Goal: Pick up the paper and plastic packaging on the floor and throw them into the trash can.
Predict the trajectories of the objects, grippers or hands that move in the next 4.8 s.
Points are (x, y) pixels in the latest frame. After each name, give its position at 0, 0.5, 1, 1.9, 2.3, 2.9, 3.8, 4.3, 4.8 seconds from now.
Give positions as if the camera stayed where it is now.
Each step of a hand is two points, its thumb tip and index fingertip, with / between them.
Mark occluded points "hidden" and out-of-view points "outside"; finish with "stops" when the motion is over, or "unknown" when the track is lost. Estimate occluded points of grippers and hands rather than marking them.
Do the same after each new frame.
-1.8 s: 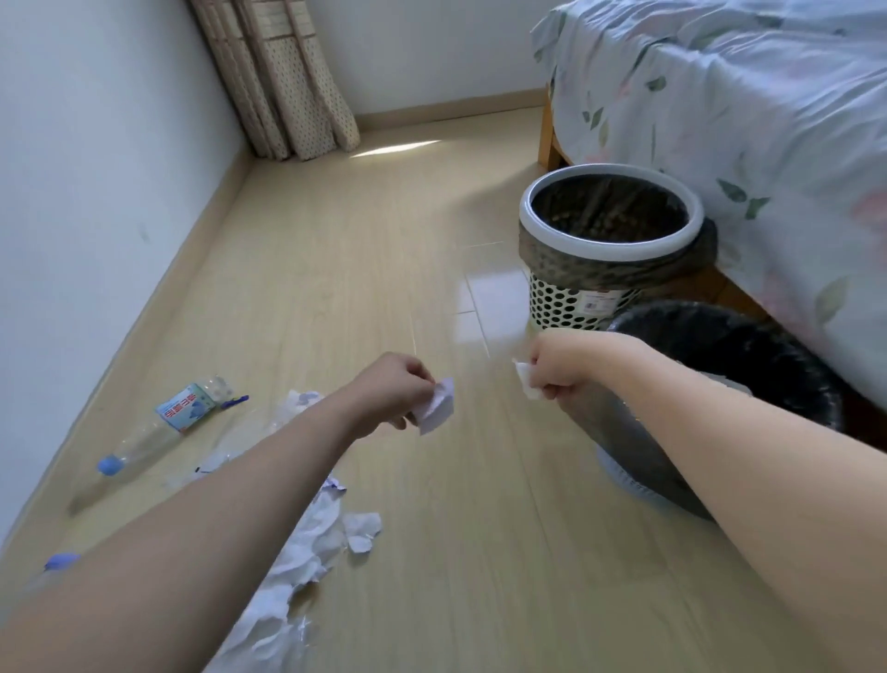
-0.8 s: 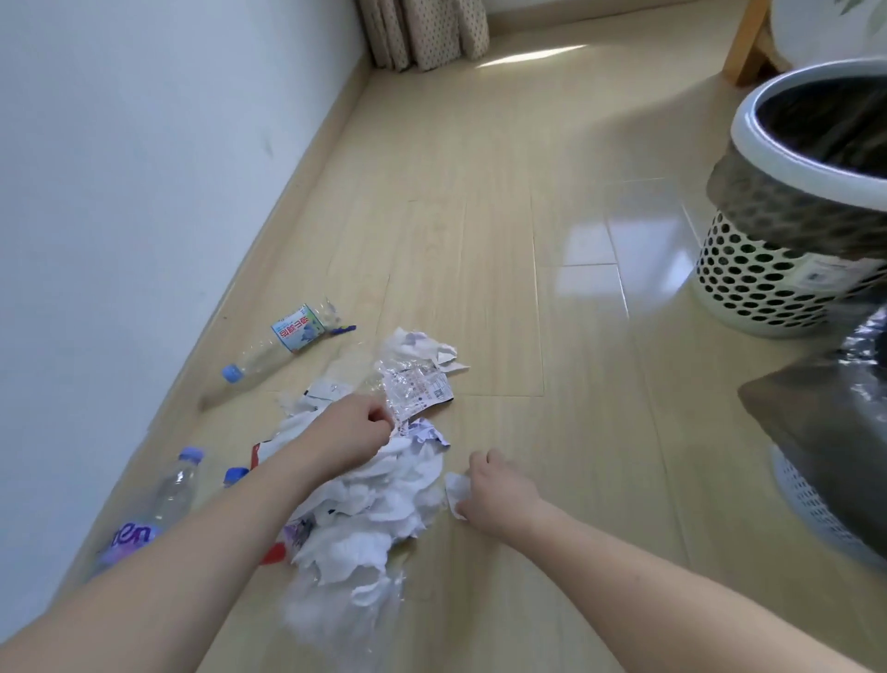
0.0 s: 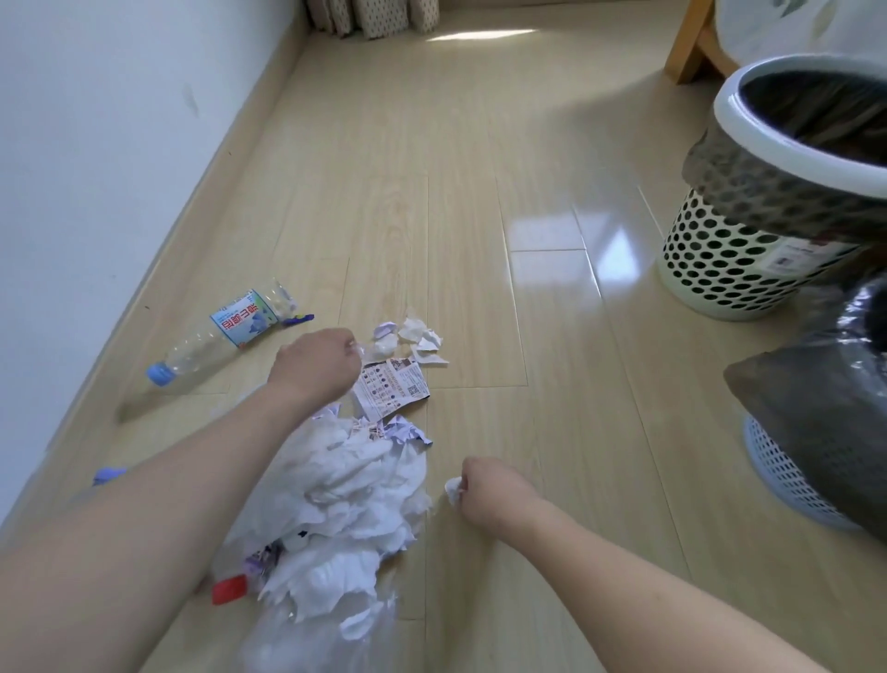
clear plastic wrapper: (358, 355) (558, 232) outside outside stops
white paper scrap: (453, 490) (644, 274) hidden hidden hidden hidden hidden hidden hidden
small purple-printed paper scrap: (384, 330) (384, 330) (384, 330) (384, 330) (384, 330) (382, 334) outside hidden hidden
white paper strip: (431, 359) (431, 359) (431, 359) (431, 359) (431, 359) (438, 335) outside hidden hidden
left hand: (347, 343)/(350, 351) (535, 152)/(533, 168) outside (456, 283)/(470, 280) (343, 341)/(351, 331) (383, 326)/(371, 334) outside (665, 220)/(673, 233) (344, 337)/(349, 336)
right hand: (465, 488)/(472, 493) (731, 260)/(712, 277) outside (579, 282)/(550, 273) (429, 344)/(438, 334) (449, 333)/(454, 351) outside (846, 272)/(809, 274) (438, 342)/(437, 332)

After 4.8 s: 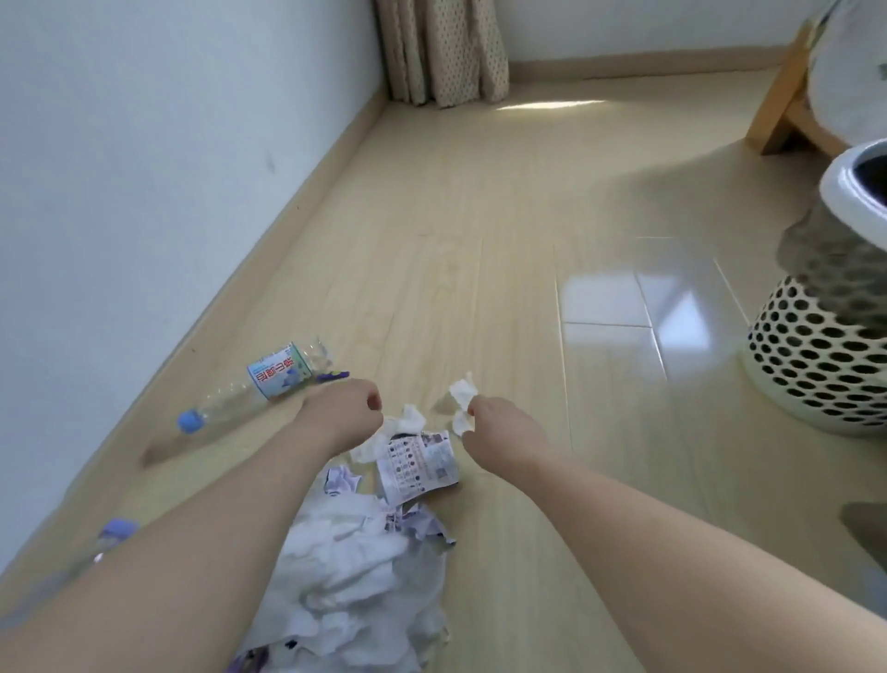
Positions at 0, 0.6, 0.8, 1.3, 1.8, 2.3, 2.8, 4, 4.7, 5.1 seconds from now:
small white paper scrap: (410, 419) (406, 409) (408, 372) outside outside hidden hidden hidden hidden hidden
folded white paper scrap: (462, 422) (473, 430) (500, 412) outside hidden hidden hidden hidden hidden hidden
thin white tissue piece: (371, 444) (371, 444) (371, 444) (371, 444) (371, 444) (371, 444) (377, 430) outside hidden hidden
printed packet with QR code: (417, 466) (417, 466) (417, 466) (417, 466) (417, 466) (417, 466) (417, 466) (417, 466) (434, 451) (538, 410)
tiny white scrap: hidden hidden hidden hidden hidden (519, 459) hidden hidden hidden (640, 454)
left hand: (373, 408)/(379, 406) (397, 395)/(405, 402) (403, 360)/(404, 361) outside outside (378, 359)/(390, 369) (347, 424)/(356, 424) outside (419, 466)/(411, 446) (497, 409)/(497, 429)
right hand: (473, 426)/(474, 412) (486, 442)/(489, 449) (512, 416)/(515, 423) outside outside (554, 363)/(537, 352) (483, 414)/(474, 415) outside (576, 482)/(562, 478) (647, 445)/(654, 457)

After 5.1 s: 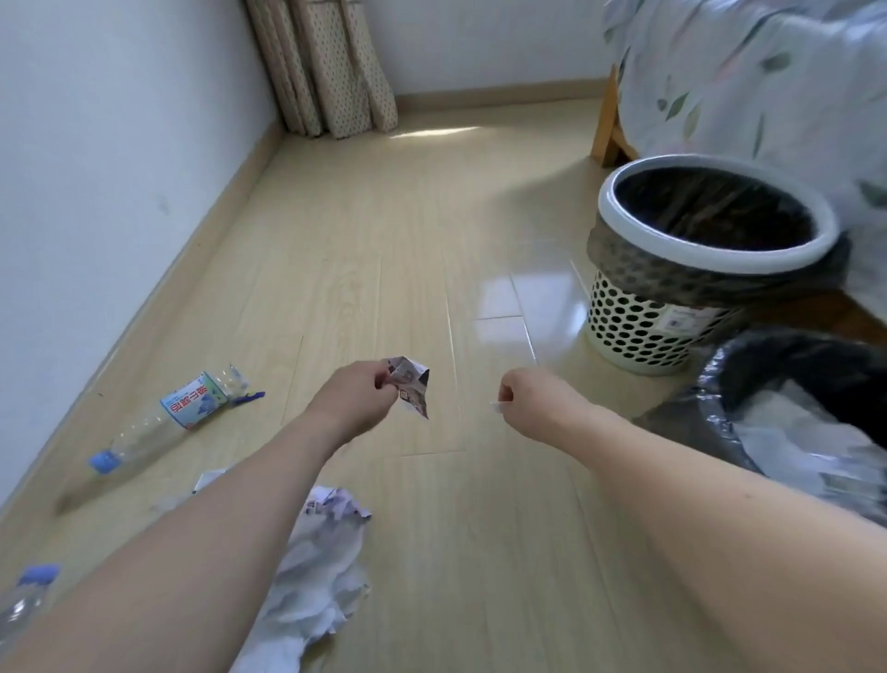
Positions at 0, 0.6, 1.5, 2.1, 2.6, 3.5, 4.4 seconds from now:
printed packet with QR code: (410, 383) outside hidden hidden hidden hidden (842, 470)
white printed paper piece: (211, 480) (211, 480) (211, 480) (211, 480) (240, 454) (238, 445) (698, 321)
crumpled lavender paper scrap: (265, 478) (265, 478) (265, 478) (265, 478) (265, 478) (261, 430) (781, 366)
left hand: (381, 389)/(381, 404) (858, 429)/(842, 425) (252, 395)/(264, 393) (156, 480)/(179, 468) (210, 453)/(223, 457) (212, 452)/(226, 456) (661, 308)/(646, 333)
right hand: (497, 397)/(504, 406) outside (389, 369)/(374, 356) (229, 479)/(251, 473) (323, 432)/(327, 422) (274, 410)/(272, 404) (799, 341)/(772, 338)

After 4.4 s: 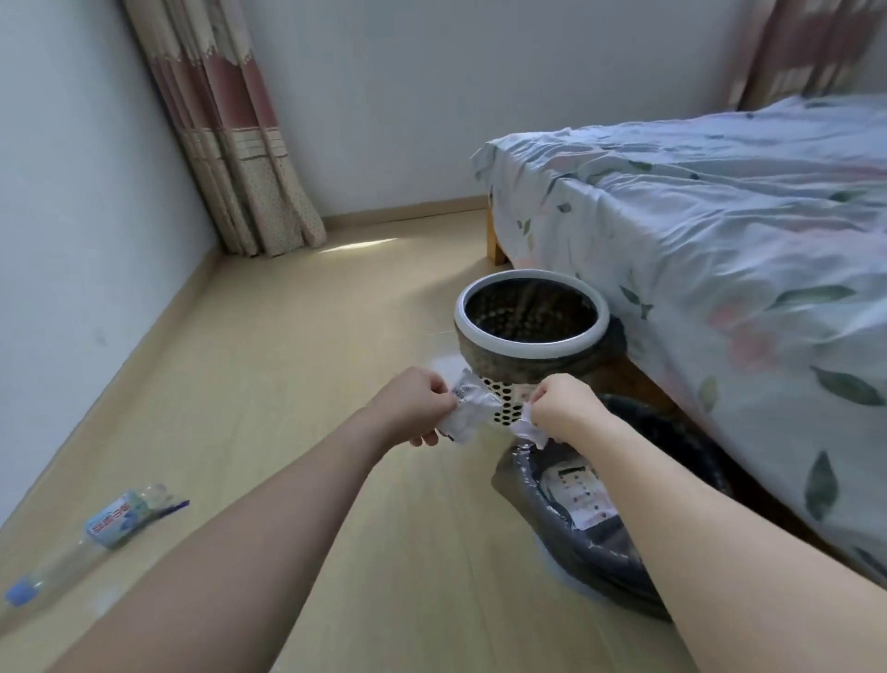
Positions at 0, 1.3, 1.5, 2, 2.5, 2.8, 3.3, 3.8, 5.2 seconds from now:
small white tissue scrap: hidden (106, 606) (126, 583) (115, 576) (105, 574) (149, 488) (537, 419) hidden hidden
crumpled lavender paper piece: (126, 609) (126, 609) (126, 609) (127, 587) (127, 521) (237, 444) (617, 402) hidden hidden
small purple paper scrap: hidden hidden hidden hidden (257, 602) (257, 602) hidden hidden (271, 535)
left hand: (446, 399)/(443, 416) (83, 603)/(104, 572) (102, 583)/(110, 578) (88, 590)/(93, 594) (82, 578)/(87, 569) (120, 484)/(126, 494) (511, 412)/(514, 420) (384, 413)/(398, 417) (160, 537)/(167, 545)
right hand: (540, 409)/(536, 407) (149, 553)/(156, 553) (129, 574)/(141, 567) (118, 591)/(140, 579) (121, 525)/(151, 526) (232, 436)/(256, 455) (613, 407)/(619, 419) (504, 400)/(497, 401) (277, 530)/(280, 528)

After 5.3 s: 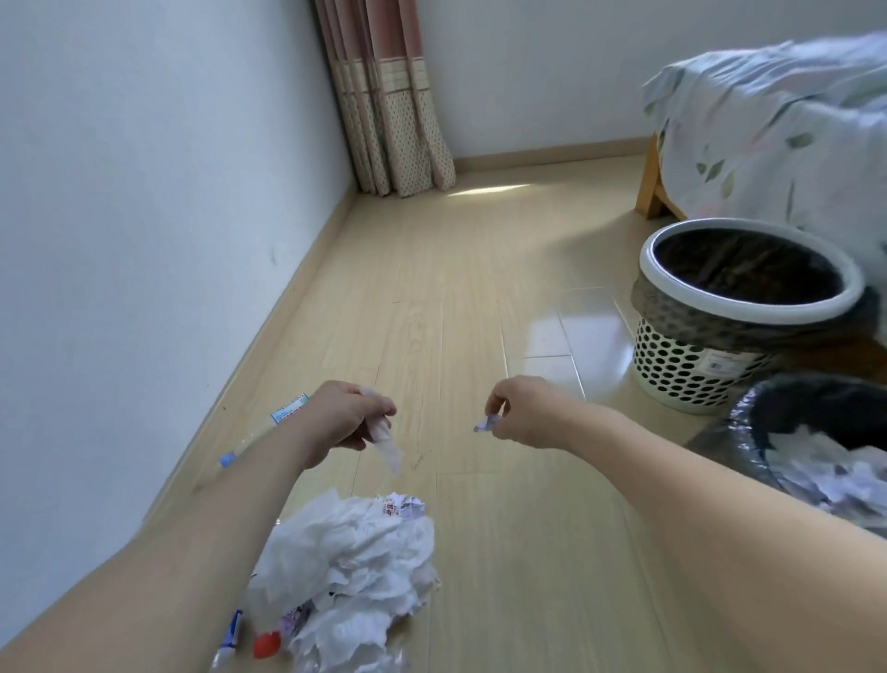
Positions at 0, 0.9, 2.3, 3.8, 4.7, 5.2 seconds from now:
purple-printed paper scrap: (410, 505) hidden (447, 492) hidden hidden hidden
white tissue piece: hidden hidden (383, 506) (552, 435) (483, 455) (609, 371)
small white tissue scrap: hidden hidden hidden (518, 474) (490, 510) (769, 379)
left hand: (389, 409)/(391, 416) (857, 399)/(826, 403) (407, 502)/(405, 504) (807, 401)/(804, 404) (467, 465)/(462, 453) (575, 377)/(581, 381)
right hand: (485, 420)/(492, 418) outside (455, 499)/(470, 499) outside (496, 528)/(501, 530) (731, 375)/(737, 396)

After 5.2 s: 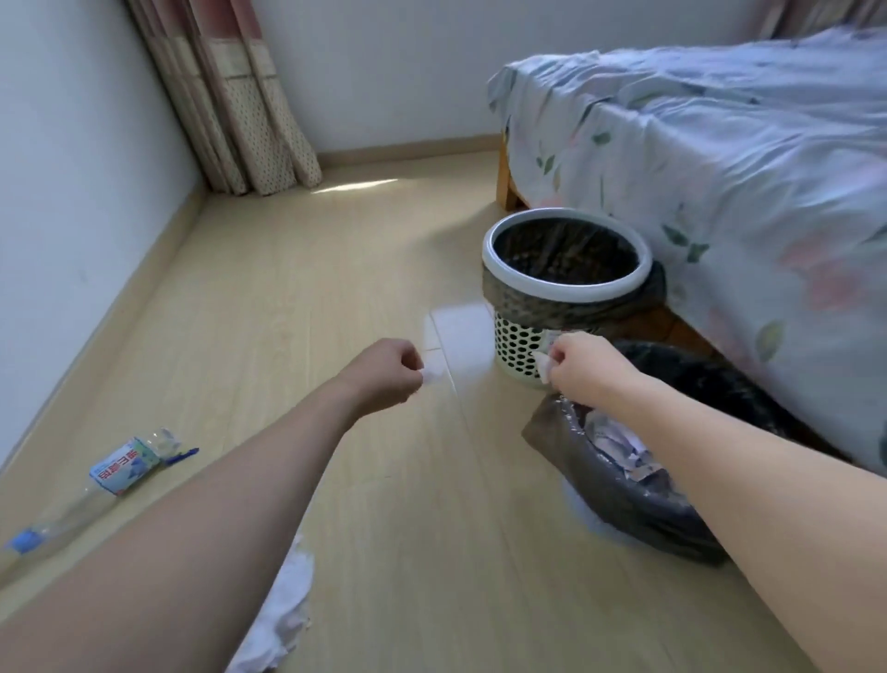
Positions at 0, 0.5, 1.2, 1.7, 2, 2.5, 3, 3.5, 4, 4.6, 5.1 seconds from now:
white tissue strip: hidden hidden (207, 557) (220, 563) (159, 550) (361, 397) (674, 430) hidden hidden hidden hidden
small torn tissue bit: hidden (295, 505) (295, 505) (296, 516) (282, 489) hidden hidden hidden hidden hidden hidden
large white tissue sheet: (139, 618) (139, 618) (139, 618) (139, 618) (139, 618) (139, 618) (139, 618) (139, 618) (139, 618) outside outside
left hand: (411, 378)/(417, 381) (652, 416)/(661, 415) (172, 493)/(193, 491) (208, 552)/(219, 552) (174, 507)/(186, 505) (356, 363)/(359, 362) (614, 369)/(627, 364) (65, 517)/(87, 514) (95, 620)/(103, 621) outside outside
right hand: (543, 357)/(552, 375) (718, 425)/(712, 426) (304, 470)/(286, 458) (303, 505)/(305, 507) (287, 483)/(291, 491) (505, 363)/(499, 370) (697, 381)/(692, 387) (267, 469)/(261, 465) (201, 566)/(206, 542) (91, 644)/(126, 602) (71, 597)/(101, 606)

